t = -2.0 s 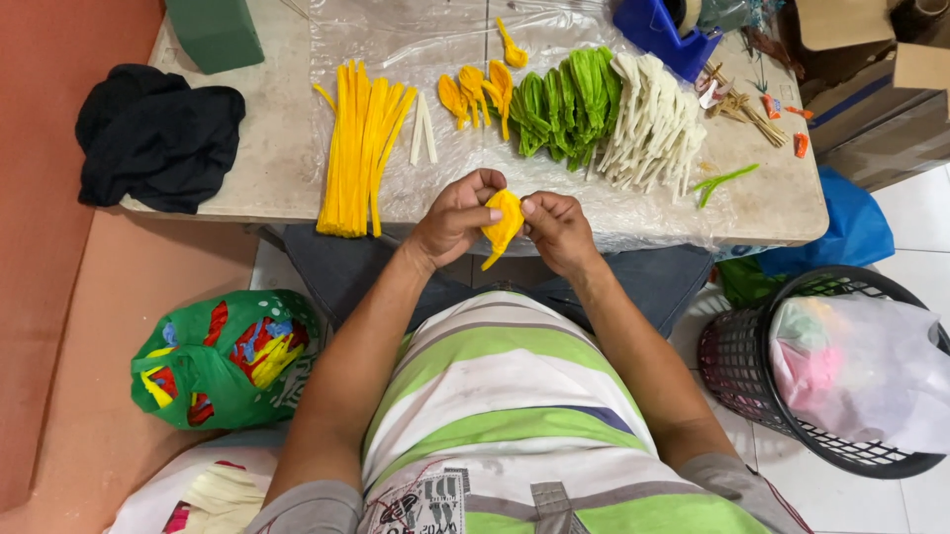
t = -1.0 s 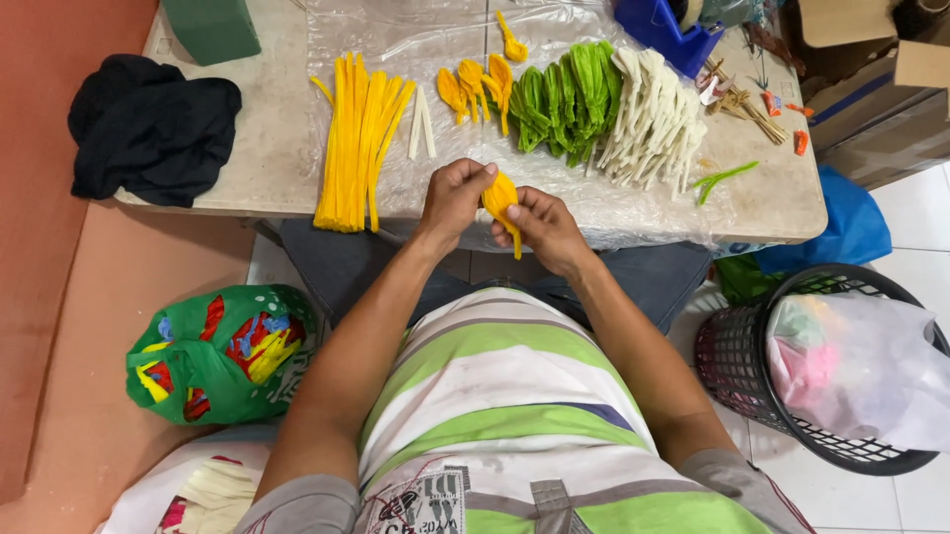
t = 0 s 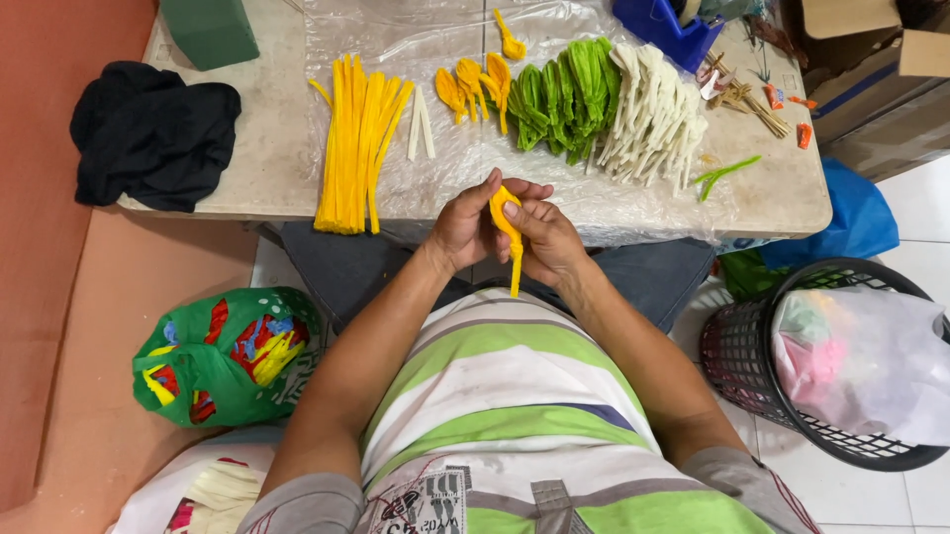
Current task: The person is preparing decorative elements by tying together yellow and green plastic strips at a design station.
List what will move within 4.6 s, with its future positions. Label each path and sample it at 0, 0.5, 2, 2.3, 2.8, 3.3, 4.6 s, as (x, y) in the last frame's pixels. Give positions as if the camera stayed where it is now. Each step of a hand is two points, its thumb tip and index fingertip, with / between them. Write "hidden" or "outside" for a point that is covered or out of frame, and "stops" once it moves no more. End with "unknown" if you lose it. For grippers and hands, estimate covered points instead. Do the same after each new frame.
yellow pipe-cleaner petal: (506, 217) (503, 215) (504, 177) (497, 178) (502, 166) (498, 169) (523, 186)
left hand: (501, 165)/(531, 178) (496, 158)/(533, 177) (517, 182)/(509, 201) (525, 191)/(505, 215) (518, 183)/(507, 207) (505, 189)/(503, 204) (493, 194)/(494, 194)
right hand: (505, 205)/(497, 222) (499, 210)/(492, 224) (499, 210)/(495, 212) (492, 217)/(500, 230) (495, 214)/(501, 227) (519, 201)/(508, 196) (511, 188)/(504, 207)

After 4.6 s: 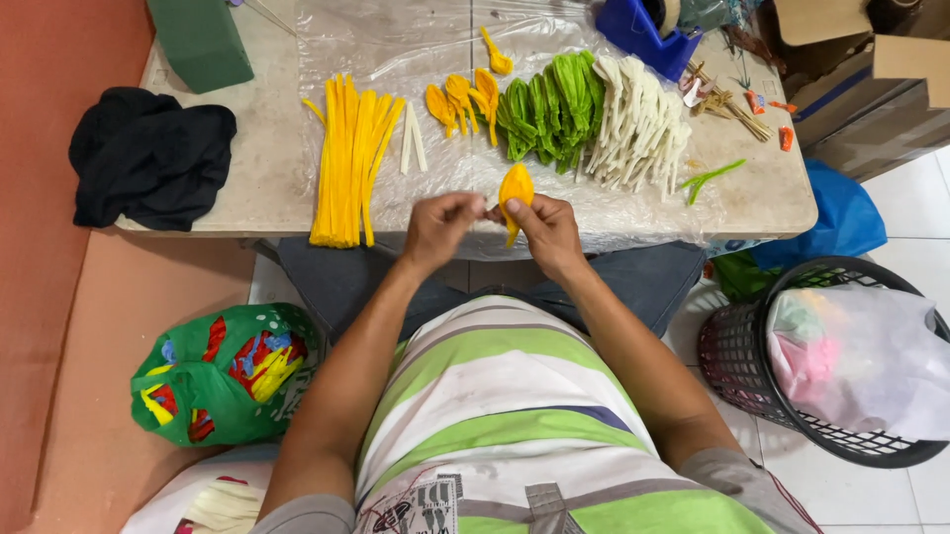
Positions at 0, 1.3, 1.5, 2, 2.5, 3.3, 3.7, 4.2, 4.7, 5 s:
yellow pipe-cleaner petal: (515, 194) (469, 177) (480, 180) (476, 196) (482, 97) stops
small bunch of yellow pipe-cleaner strips: hidden hidden hidden hidden hidden hidden (368, 124) (457, 114) (456, 131) (524, 148)
left hand: (485, 203)/(487, 202) (483, 168)/(490, 184) (503, 199)/(500, 210) (487, 203)/(481, 210) (464, 243)/(460, 242) (381, 212)/(371, 204) (383, 170)/(379, 169) (459, 195)/(460, 186) (470, 203)/(467, 191) (471, 227)/(473, 211)
right hand: (503, 196)/(497, 215) (494, 225)/(480, 232) (489, 227)/(481, 239) (495, 238)/(486, 249) (495, 139)/(501, 156) (495, 239)/(493, 238) (495, 238)/(492, 237) (468, 238)/(472, 214) (472, 244)/(479, 235) (507, 180)/(504, 181)

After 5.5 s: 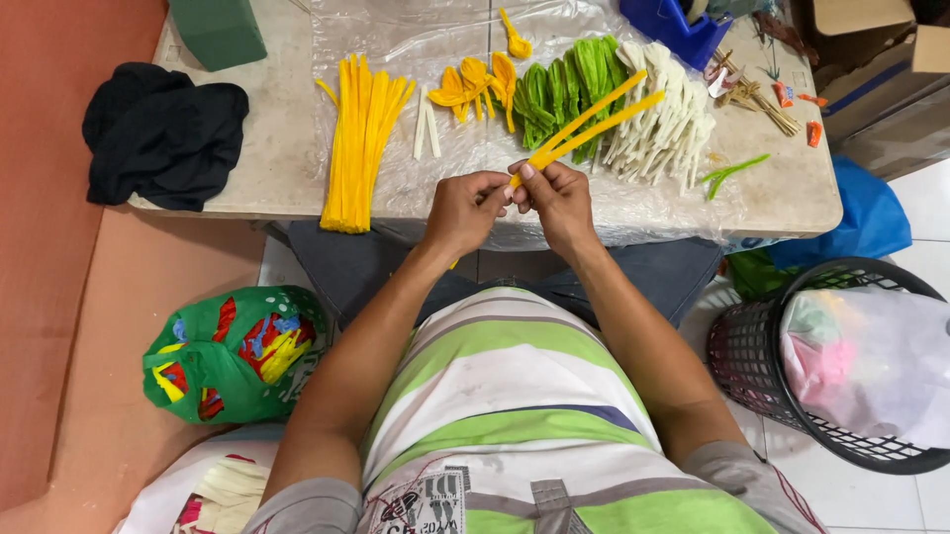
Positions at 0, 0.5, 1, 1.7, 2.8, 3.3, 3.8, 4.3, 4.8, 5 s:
small bunch of yellow pipe-cleaner strips: (534, 163) (505, 180) (503, 188) (513, 197) (513, 197) (509, 211) (529, 216) (511, 210) (512, 202) (524, 213)
left hand: (508, 190)/(512, 180) (487, 181)/(489, 182) (490, 188)/(489, 199) (508, 184)/(514, 185) (508, 188)/(514, 192) (509, 197)/(514, 198) (493, 194)/(495, 199) (496, 187)/(493, 193) (501, 181)/(499, 184) (493, 185)/(490, 190)
right hand: (524, 167)/(513, 169) (513, 189)/(514, 170) (511, 190)/(513, 195) (525, 162)/(520, 162) (527, 153)/(523, 160) (517, 157)/(507, 159) (501, 187)/(499, 205) (508, 193)/(504, 208) (501, 213)/(499, 151) (500, 200)/(493, 186)

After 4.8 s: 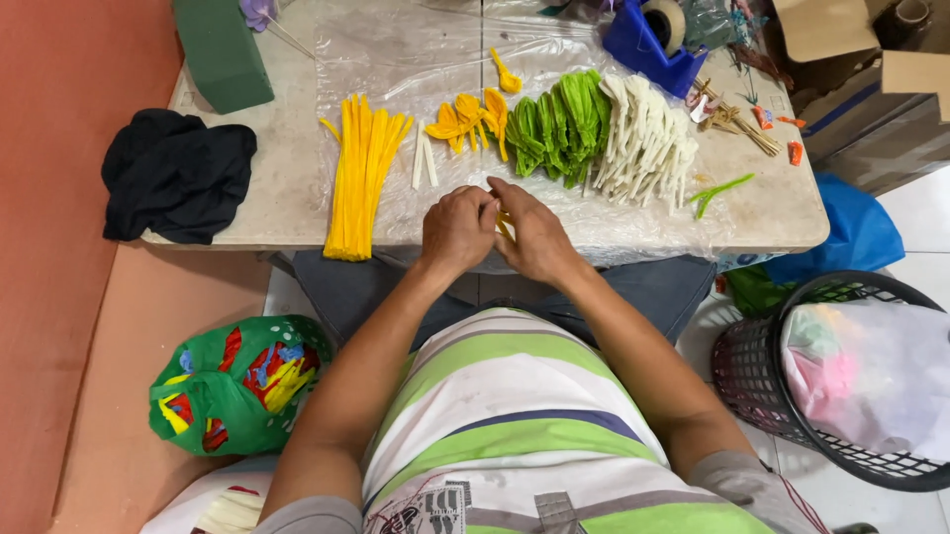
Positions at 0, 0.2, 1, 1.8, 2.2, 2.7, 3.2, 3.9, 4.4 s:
small bunch of yellow pipe-cleaner strips: (505, 225) (516, 235) (568, 280) (515, 217) (499, 210) (523, 213) (523, 218) (528, 217) (538, 215)
left hand: (493, 206)/(492, 209) (487, 210)/(484, 216) (506, 231)/(492, 241) (497, 205)/(498, 204) (481, 189)/(484, 193) (498, 199)/(497, 195) (500, 217)/(504, 214) stops
right hand: (495, 236)/(491, 178) (494, 224)/(487, 211) (500, 247)/(513, 272) (507, 199)/(503, 198) (495, 227)/(497, 225) (516, 203)/(516, 200) (510, 201)/(515, 207) (516, 190)/(518, 207) (533, 183)/(527, 194)

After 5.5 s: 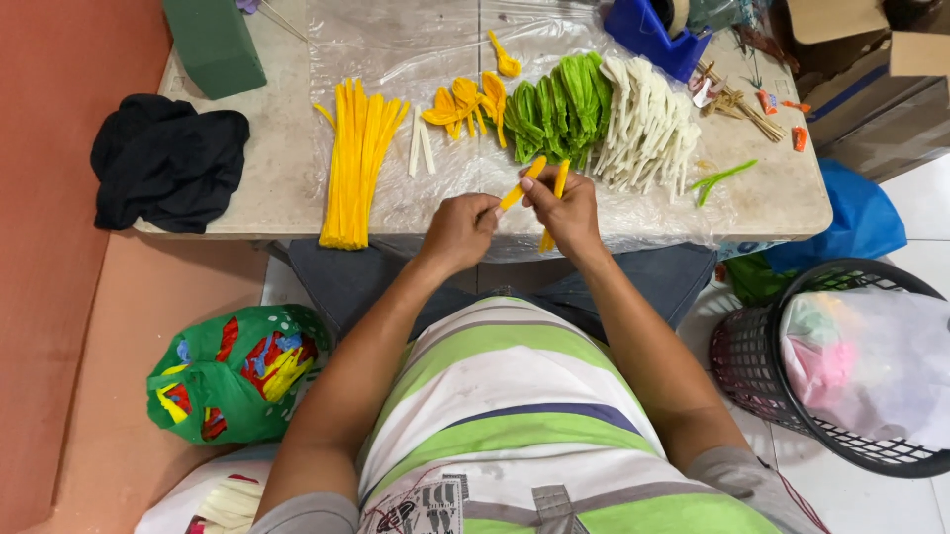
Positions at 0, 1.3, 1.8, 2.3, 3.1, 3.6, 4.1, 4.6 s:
small bunch of yellow pipe-cleaner strips: (536, 193) (523, 210) (521, 209) (522, 219) (510, 221) (505, 225) (513, 226) (543, 216)
left hand: (496, 210)/(504, 203) (503, 205)/(508, 207) (495, 212)/(503, 217) (501, 239)/(500, 241) (489, 208)/(492, 212) (484, 206)/(488, 213) (490, 205)/(501, 201) (454, 193)/(468, 184)
right hand: (524, 178)/(522, 178) (513, 184)/(512, 192) (505, 187)/(507, 198) (503, 199)/(504, 207) (497, 236)/(497, 223) (505, 231)/(496, 221) (495, 222)/(485, 230) (541, 172)/(513, 162)

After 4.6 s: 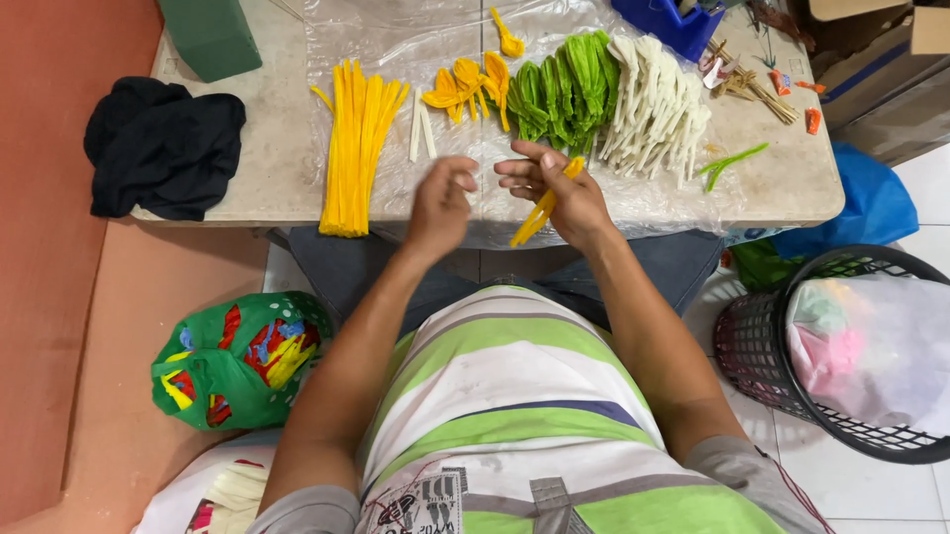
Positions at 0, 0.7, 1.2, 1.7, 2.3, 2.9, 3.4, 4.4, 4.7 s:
small bunch of yellow pipe-cleaner strips: (546, 202) (518, 180) (511, 196) (501, 195) (491, 214) (504, 196) (506, 200) (501, 195) (496, 208)
left hand: (455, 178)/(469, 169) (514, 202)/(516, 197) (513, 203)/(518, 205) (480, 206)/(489, 207) (479, 222)/(482, 218) (491, 204)/(497, 205) (492, 209)/(498, 209) (501, 214)/(506, 206) (489, 198)/(495, 195)
right hand: (545, 156)/(516, 145) (526, 156)/(511, 141) (514, 179)/(512, 180) (535, 170)/(550, 134) (503, 213)/(508, 219) (514, 197)/(512, 199) (514, 199)/(512, 201) (500, 189)/(493, 192) (499, 216)/(494, 219)

